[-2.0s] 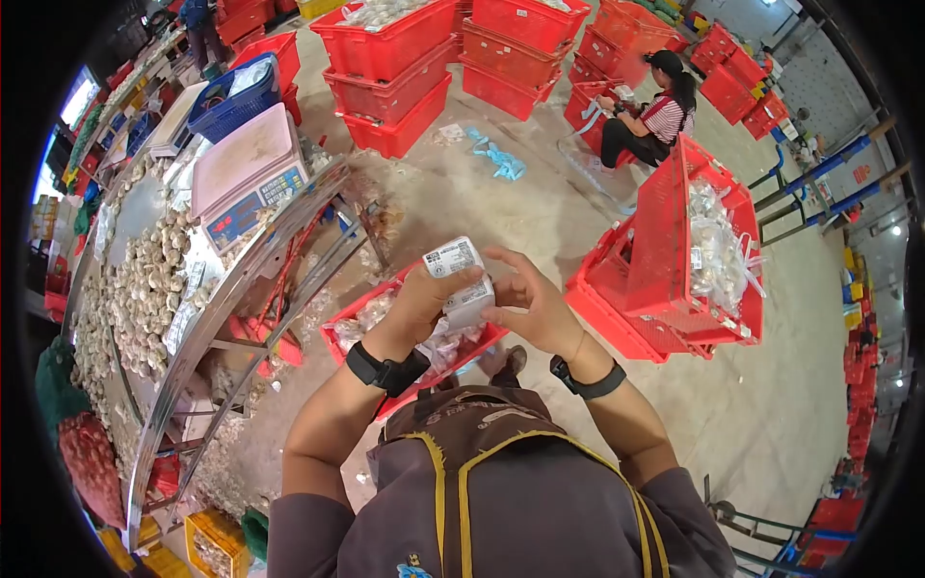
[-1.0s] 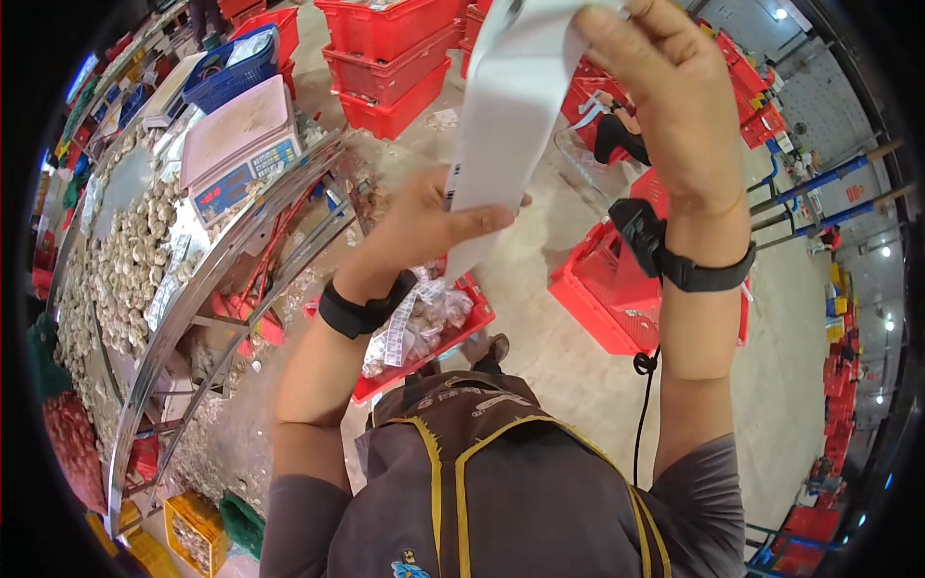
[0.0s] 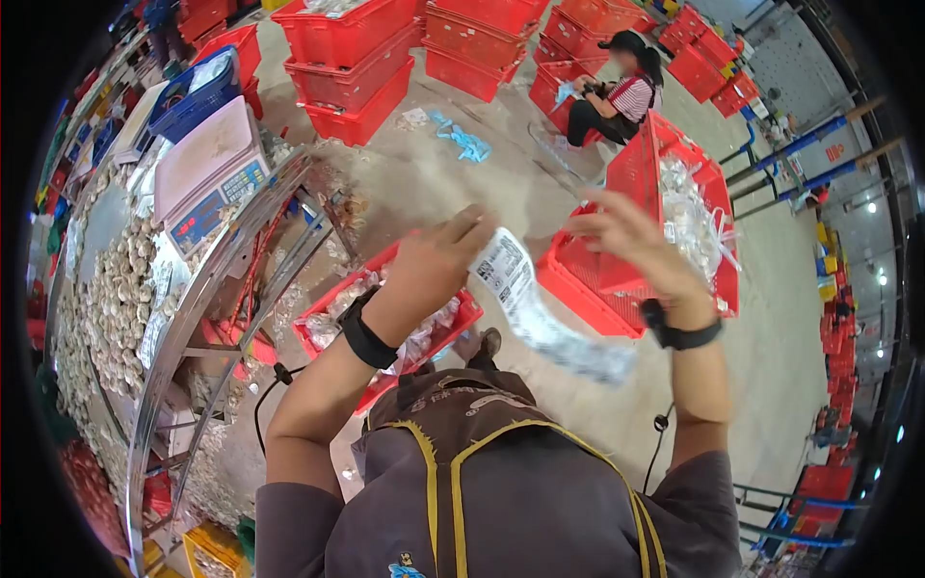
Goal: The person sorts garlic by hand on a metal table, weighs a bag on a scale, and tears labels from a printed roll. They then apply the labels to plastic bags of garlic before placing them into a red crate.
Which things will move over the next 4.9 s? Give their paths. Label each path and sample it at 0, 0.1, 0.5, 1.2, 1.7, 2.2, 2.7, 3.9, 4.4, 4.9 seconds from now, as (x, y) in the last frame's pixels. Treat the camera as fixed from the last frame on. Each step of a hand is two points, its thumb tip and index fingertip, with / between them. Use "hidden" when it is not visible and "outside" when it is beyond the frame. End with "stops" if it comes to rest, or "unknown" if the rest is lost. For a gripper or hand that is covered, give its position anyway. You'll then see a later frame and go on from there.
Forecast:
long white printed label strip: (532, 311) (506, 313) (494, 265) (544, 200) (523, 237) (504, 268) (580, 218) (512, 273) (458, 312) (440, 280)
white printed label strip piece: hidden hidden hidden hidden hidden hidden hidden (593, 225) (569, 177) (721, 166)
left hand: (460, 256)/(491, 219) (477, 258)/(516, 223) (467, 258)/(478, 238) (545, 257)/(543, 212) (535, 261)/(542, 252) (507, 234)/(497, 199) (520, 312)/(529, 301) (477, 302)/(479, 300) (392, 273)/(411, 276) (398, 245)/(401, 266)
right hand: (610, 230)/(588, 194) (539, 258)/(525, 213) (514, 274)/(506, 217) (564, 197)/(551, 173) (551, 198)/(540, 181) (516, 237)/(509, 222) (705, 94)/(690, 89) (703, 133)/(694, 126) (679, 165)/(674, 161) (776, 167)/(773, 157)

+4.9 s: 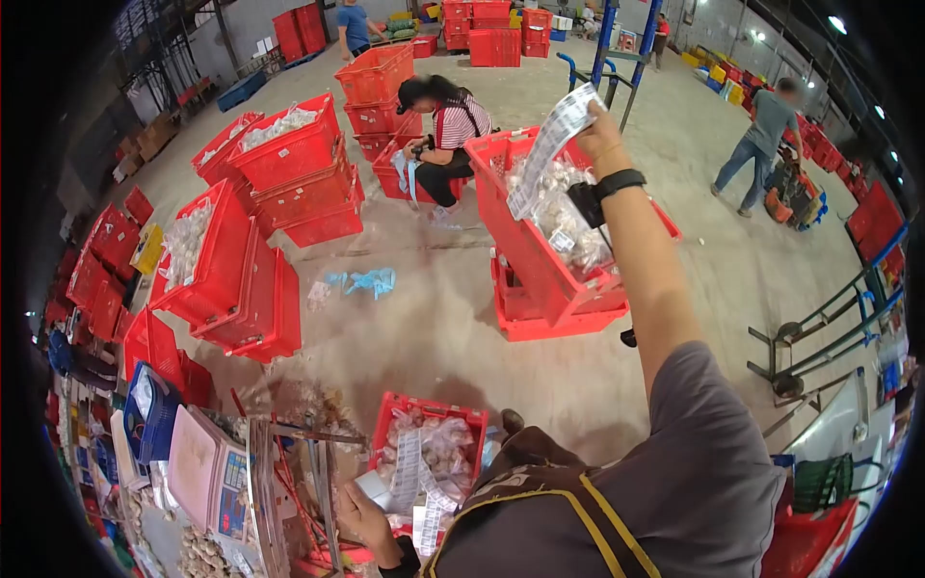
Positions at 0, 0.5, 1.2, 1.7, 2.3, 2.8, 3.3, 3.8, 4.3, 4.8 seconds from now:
long white printed label strip: (396, 480) (419, 448) (420, 531) outside (453, 575) (455, 562) (458, 560) (461, 559) (463, 567) (453, 563)
white printed label strip piece: (546, 149) (573, 160) (601, 216) stops
white printed label strip piece: hidden (423, 476) (423, 476) (421, 486) (424, 548) (415, 536) (425, 513) (424, 516) (425, 527) (421, 524)
left hand: (348, 483)/(365, 490) (375, 425)/(388, 434) (433, 552)/(437, 554) outside (443, 566)/(435, 561) (433, 549)/(431, 545) (431, 544)/(424, 537) (429, 548)/(420, 544) (428, 558)/(426, 555) (423, 554)/(419, 553)
right hand: (588, 101)/(578, 94) (617, 163)/(616, 156) (504, 308)/(500, 300) (427, 493)/(434, 492) (442, 540)/(440, 536) (411, 535)/(408, 535) (421, 509)/(419, 512) (422, 512)/(420, 513) (423, 523)/(420, 523) (420, 521)/(418, 523)

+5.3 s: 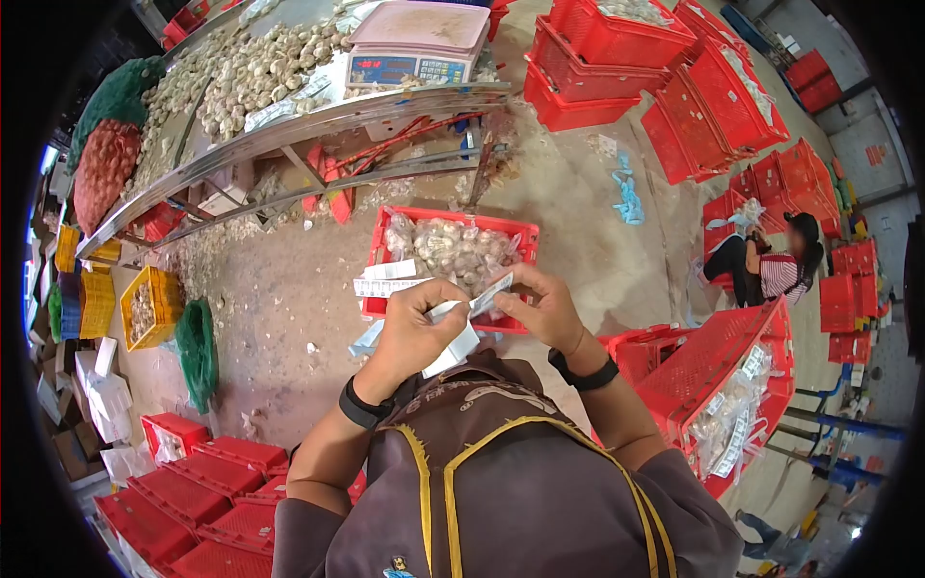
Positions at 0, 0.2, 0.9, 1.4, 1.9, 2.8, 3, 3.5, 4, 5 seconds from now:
long white printed label strip: (452, 348) (456, 345) (441, 323) (400, 311) (375, 342) (340, 325) (360, 300) (390, 308) (391, 304) (397, 290)
white printed label strip piece: (490, 296) (495, 295) (481, 289) (457, 286) (470, 252) (432, 285) (427, 296) (437, 308) (435, 298) (454, 291)
left hand: (461, 312)/(464, 307) (469, 309)/(471, 304) (455, 287)/(455, 289) (415, 276)/(419, 274) (408, 391)/(421, 366) (357, 285)/(361, 283) (372, 278)/(384, 270) (401, 290)/(411, 288) (412, 285)/(419, 284) (434, 276)/(437, 270)
right hand: (502, 300)/(495, 285) (510, 295)/(500, 271) (506, 310)/(504, 303) (481, 300)/(475, 290) (494, 256)/(491, 248) (457, 285)/(448, 281) (453, 295)/(444, 292) (450, 310)/(442, 308) (446, 309)/(428, 296) (444, 301)/(462, 241)

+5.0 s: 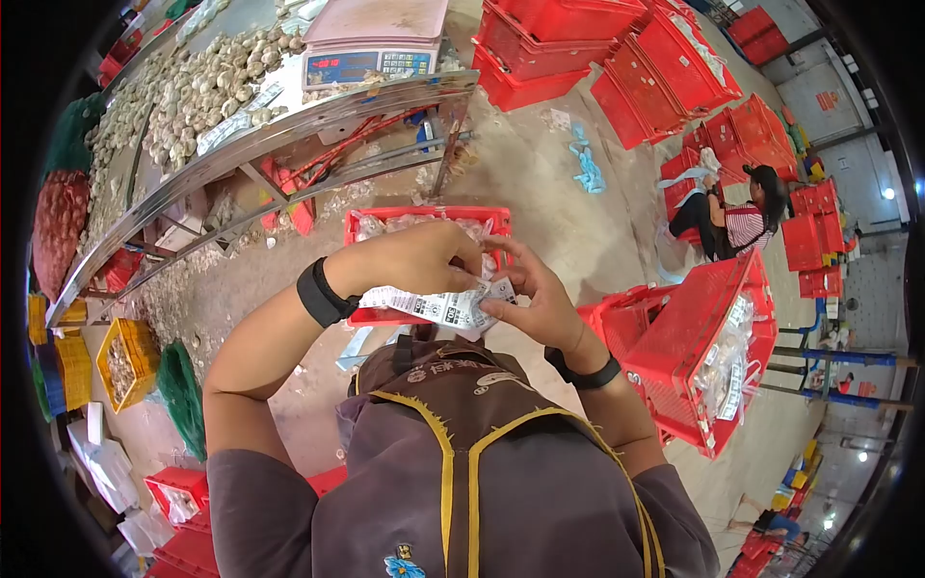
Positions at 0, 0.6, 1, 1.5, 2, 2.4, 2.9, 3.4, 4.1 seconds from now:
long white printed label strip: (431, 306) (499, 271) (569, 208) (490, 155) (573, 244) (498, 193) (537, 274) (509, 234) (553, 315)
white printed label strip piece: (493, 298) (515, 224) (508, 127) (490, 309) (478, 190) (500, 207) (538, 288) (513, 277) (555, 319)
left hand: (471, 286)/(469, 278) (482, 282)/(484, 263) (508, 300)/(512, 283) outside/(416, 1) (540, 302)/(551, 277) (438, 78)/(454, 77) (522, 210)/(531, 221) (486, 156)/(491, 160) (551, 293)/(550, 284)
right hand: (486, 310)/(490, 244) (539, 242)/(555, 187) (662, 122)/(661, 90) (575, 313)/(532, 279) (596, 214)/(567, 203) (558, 303)/(530, 266) (543, 274)/(526, 251) (550, 289)/(533, 264) (564, 295)/(557, 287)

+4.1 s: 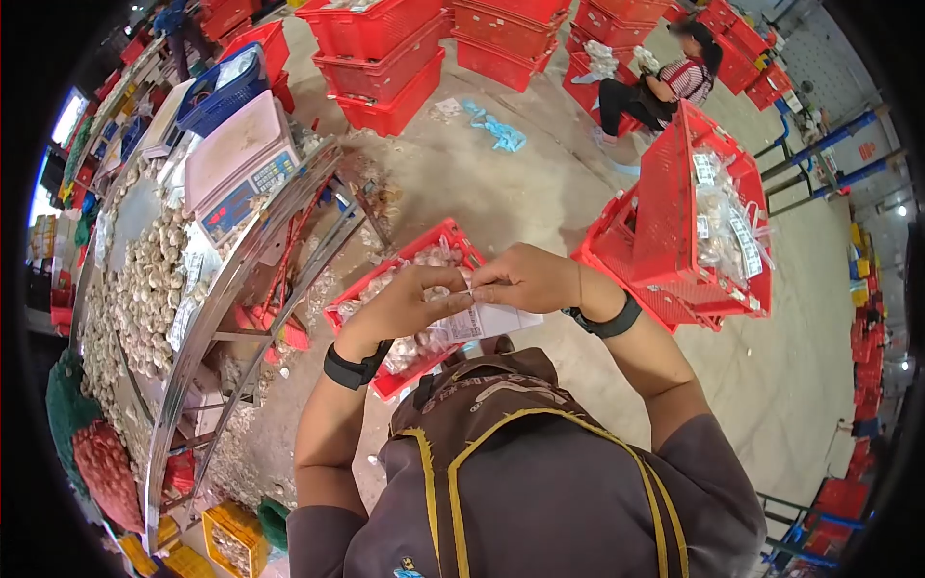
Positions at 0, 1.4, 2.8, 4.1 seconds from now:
long white printed label strip: (484, 319) (519, 319) (494, 310) (480, 314)
white printed label strip piece: (488, 322) (522, 322) (498, 313) (484, 317)
left hand: (468, 304)/(466, 295) (476, 314)/(475, 314) (438, 304)/(440, 303) (442, 308)/(440, 307)
right hand: (480, 297)/(475, 292) (548, 306)/(527, 287) (537, 298)/(530, 297) (527, 303)/(519, 298)

